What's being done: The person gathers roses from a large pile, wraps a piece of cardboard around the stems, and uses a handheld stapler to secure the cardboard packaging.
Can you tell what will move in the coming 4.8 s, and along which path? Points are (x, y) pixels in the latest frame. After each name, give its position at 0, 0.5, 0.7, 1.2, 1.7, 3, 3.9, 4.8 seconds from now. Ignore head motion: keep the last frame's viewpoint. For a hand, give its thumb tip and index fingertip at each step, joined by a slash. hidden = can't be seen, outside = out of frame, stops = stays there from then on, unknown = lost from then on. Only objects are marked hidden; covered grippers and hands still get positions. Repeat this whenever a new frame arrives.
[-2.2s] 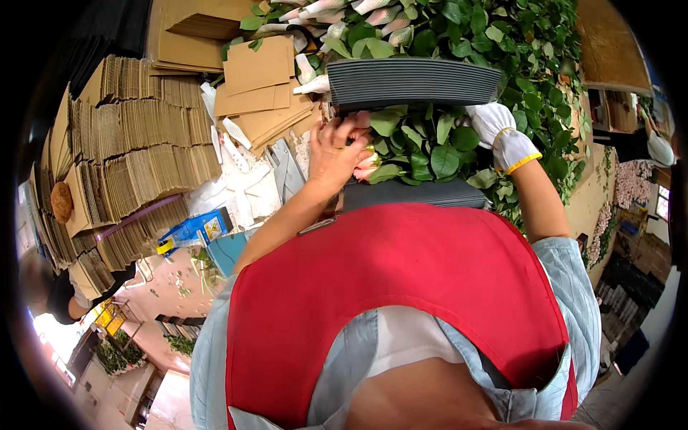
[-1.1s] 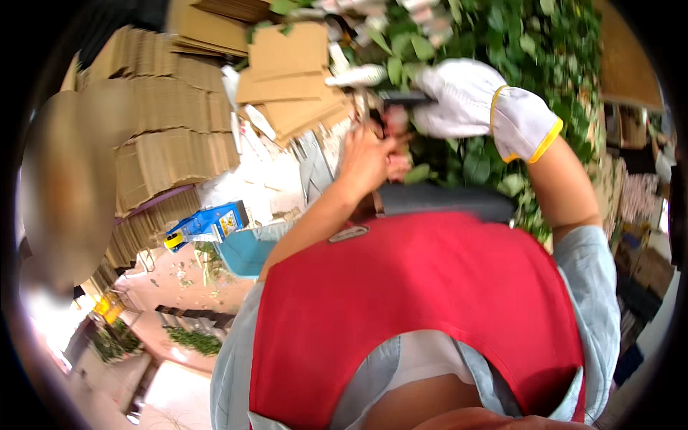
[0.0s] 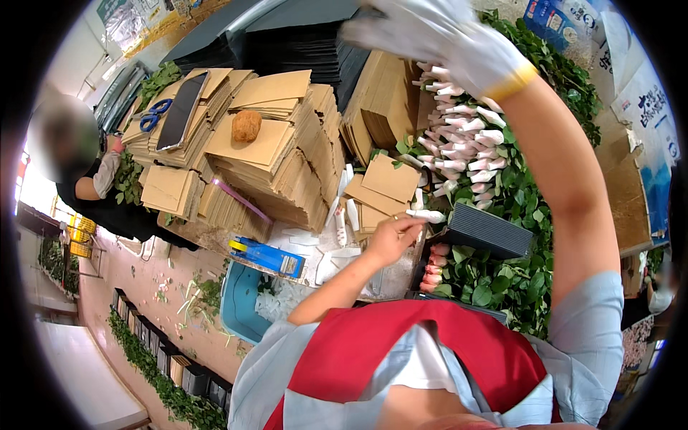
dark gray corrugated wrapping sheet: (296, 13) (434, 170) (472, 235) (491, 224) (482, 236) (495, 237) (503, 231) (503, 231)
small brown cardboard piece: hidden hidden hidden hidden hidden (481, 274) (452, 274) (446, 278)
left hand: (419, 232)/(423, 225) (390, 271)/(400, 271) (429, 257)/(429, 275) (437, 294)/(445, 263) (439, 294)/(446, 269) (433, 291)/(452, 265) (416, 294)/(444, 263) (424, 288)/(426, 282)
right hand: (367, 30)/outside (541, 235)/(540, 203) (500, 284)/(497, 268) (450, 293)/(444, 269) (458, 239)/(460, 215) (476, 273)/(465, 272) (449, 289)/(456, 293) (586, 267)/(589, 258)

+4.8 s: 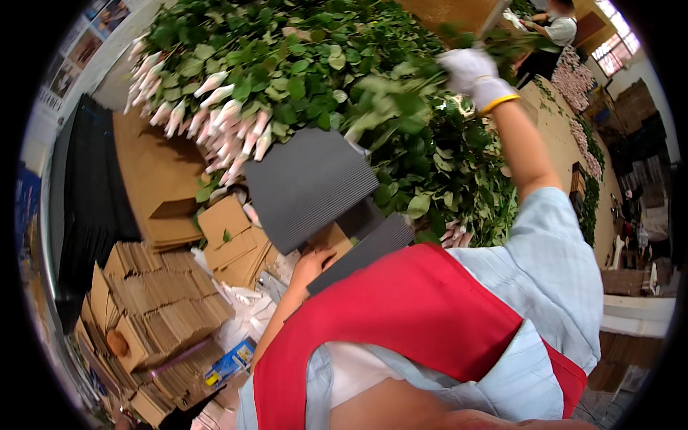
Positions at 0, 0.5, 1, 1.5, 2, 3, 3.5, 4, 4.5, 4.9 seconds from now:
dark gray corrugated wrapping sheet: (312, 188) (312, 188) (290, 197) (301, 176) (301, 176) (301, 176) (294, 182) (292, 167) stops
small brown cardboard piece: (333, 243) (326, 227) (315, 216) (301, 202) stops
leafy pink rose stem: (414, 91) (404, 161) (354, 214) (345, 211) (329, 221) (350, 208) (350, 213) (342, 208) (347, 215) (345, 219)
leafy pink rose stem: hidden hidden hidden hidden (355, 181) (361, 189) (353, 199) (350, 191) (348, 193) (347, 201)
white mesh bud sleeve: hidden (327, 194) (321, 235) (313, 249) (310, 236) (321, 229) (326, 238) (319, 235) (325, 236) (322, 243)
left hand: (335, 261)/(332, 252) (329, 239)/(322, 231) (320, 244)/(313, 221) (314, 257)/(315, 243) (311, 248)/(308, 229) (326, 246)/(330, 230) (327, 241)/(318, 219) (327, 241)/(318, 220) (324, 242)/(322, 219) (324, 250)/(323, 227)
right hand: (455, 80)/(449, 69) (464, 132)/(448, 112) (319, 190)/(296, 171) (378, 117)/(369, 103) (394, 176)/(393, 173) (407, 171)/(399, 160) (336, 164)/(320, 159) (411, 165)/(404, 153) (399, 122)/(386, 95) (287, 58)/(273, 26)

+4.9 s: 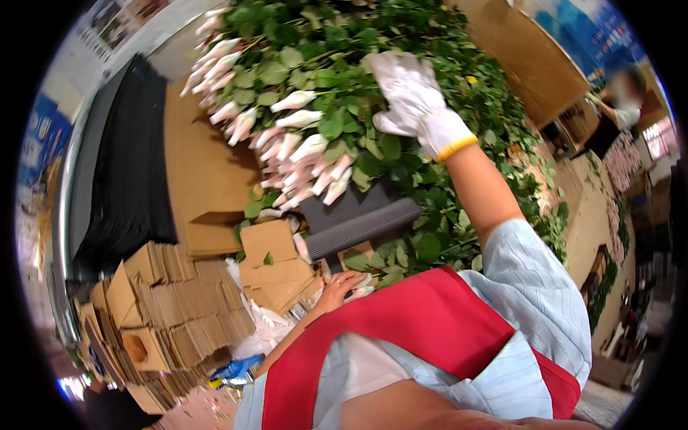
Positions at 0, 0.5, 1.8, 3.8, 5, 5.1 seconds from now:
leafy pink rose stem: (389, 274) (389, 271) (385, 266) (368, 304) (401, 282) (399, 281)
leafy pink rose stem: (396, 258) (396, 255) (392, 249) (362, 291) hidden hidden
pair of net-sleeved roses: (342, 105) (379, 182) stops
small bunch of pink roses: hidden hidden (302, 103) (326, 249) (382, 269) (382, 268)
white mesh bud sleeve: (361, 290) (361, 287) (356, 279) (337, 317) (361, 294) (357, 293)
left hand: (361, 297)/(366, 276) (362, 289)/(363, 270) (357, 287)/(357, 261) (304, 315)/(283, 303) (359, 308)/(348, 307) (349, 308)/(339, 308)
right hand: (380, 101)/(375, 60) (409, 196)/(400, 171) (360, 90)/(360, 78) (354, 214)/(317, 198) (410, 269)/(387, 256) (409, 270)/(386, 255)

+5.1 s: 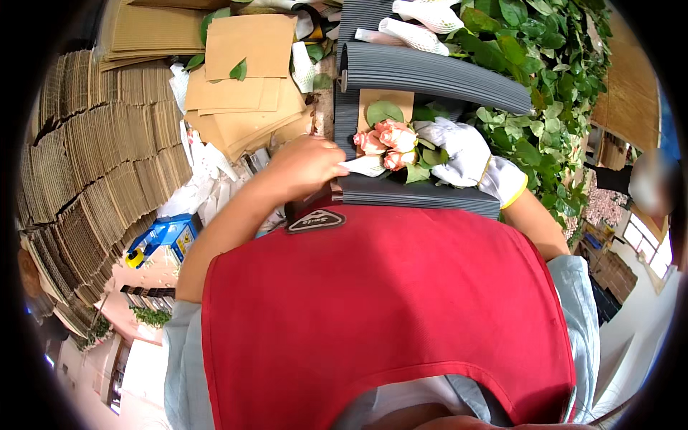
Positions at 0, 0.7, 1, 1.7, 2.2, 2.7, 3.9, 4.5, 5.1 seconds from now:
leafy pink rose stem: (417, 172) (421, 159) (421, 163) (420, 174) (409, 175) (409, 175) (411, 176) (405, 171) (402, 165)
small bunch of pink roses: (402, 143) (568, 171) (460, 149) (406, 130) (393, 135) (396, 136) (412, 138) (394, 128) (391, 114)
white mesh bud sleeve: (363, 166) (276, 143) stops
pale pink rose petal: hidden hidden hidden hidden (369, 119) (385, 119) (285, 86) stops
left hand: (337, 178)/(320, 170) (362, 170)/(379, 138) (368, 174)/(377, 147) (377, 157)/(381, 133) (355, 123)/(356, 111) (384, 121)/(378, 117) (379, 160)/(386, 103) (370, 153)/(374, 127) (368, 138)/(374, 114)
right hand: (434, 164)/(418, 130) (549, 182)/(551, 148) (472, 171)/(465, 135) (429, 138)/(409, 110) (429, 139)/(399, 110) (424, 140)/(396, 111) (442, 151)/(419, 115) (428, 131)/(398, 97) (431, 112)/(417, 86)

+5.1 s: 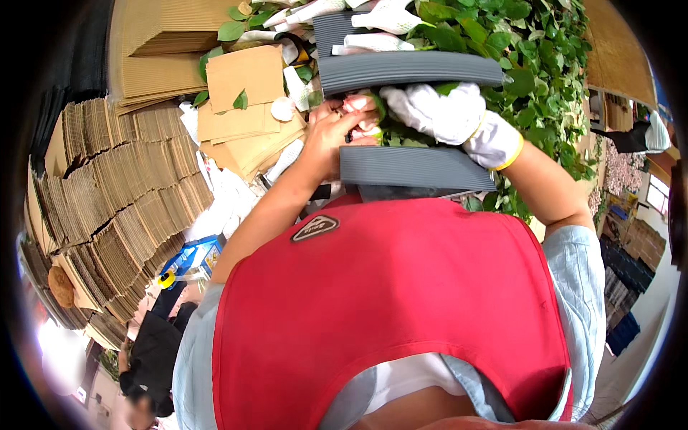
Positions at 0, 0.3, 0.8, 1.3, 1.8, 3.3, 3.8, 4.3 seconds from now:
dark gray corrugated wrapping sheet: (412, 70) (412, 70) (406, 67) (404, 66) (404, 66) (404, 66) (407, 63) (397, 67)
leafy pink rose stem: (403, 162) (401, 160) (398, 156) (399, 168) (416, 157) (418, 165) (414, 155) (402, 151)
left hand: (368, 143)/(367, 120) (369, 146)/(367, 122) (370, 135)/(366, 110) (368, 146)/(364, 121) (370, 138)/(367, 113) (372, 164)/(371, 131) (365, 154)/(362, 121) (354, 153)/(350, 123)
right hand: (416, 106)/(396, 85) (399, 102)/(379, 86) (424, 196)/(417, 166) (396, 140)/(396, 133) (398, 119)/(404, 109) (502, 64)/(494, 29) (475, 54)/(475, 63) (506, 18)/(471, 7)

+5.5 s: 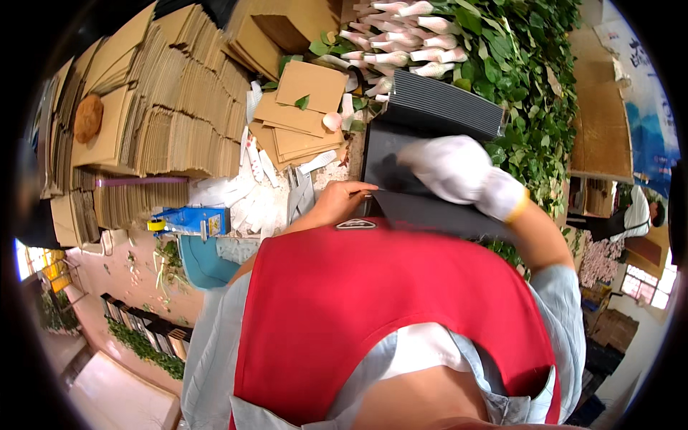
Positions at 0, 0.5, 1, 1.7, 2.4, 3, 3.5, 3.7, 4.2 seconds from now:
dark gray corrugated wrapping sheet: (403, 172) (393, 185) (395, 184) (434, 182) stops
small brown cardboard piece: (312, 86) (301, 84) (315, 44) (397, 166) (390, 165) (371, 168) (382, 153) (384, 154) (379, 156)
small brown cardboard piece: hidden hidden (273, 28) (327, 25) stops
long rose with net-sleeved bud: hidden hidden hidden hidden hidden outside outside (458, 71) hidden
left hand: (364, 195)/(373, 187) (366, 207)/(375, 195) (351, 193)/(358, 183) (351, 220)/(361, 198) (373, 188)/(383, 179) (369, 187)/(378, 172) (372, 176)/(389, 150) (375, 183)/(388, 165) (370, 185)/(383, 172)
right hand: (424, 196)/(404, 167) (320, 102)/(318, 73) (335, 62)/(338, 57) (412, 156)/(418, 167) (450, 152)/(449, 139) outside outside (481, 73)/(488, 75) outside

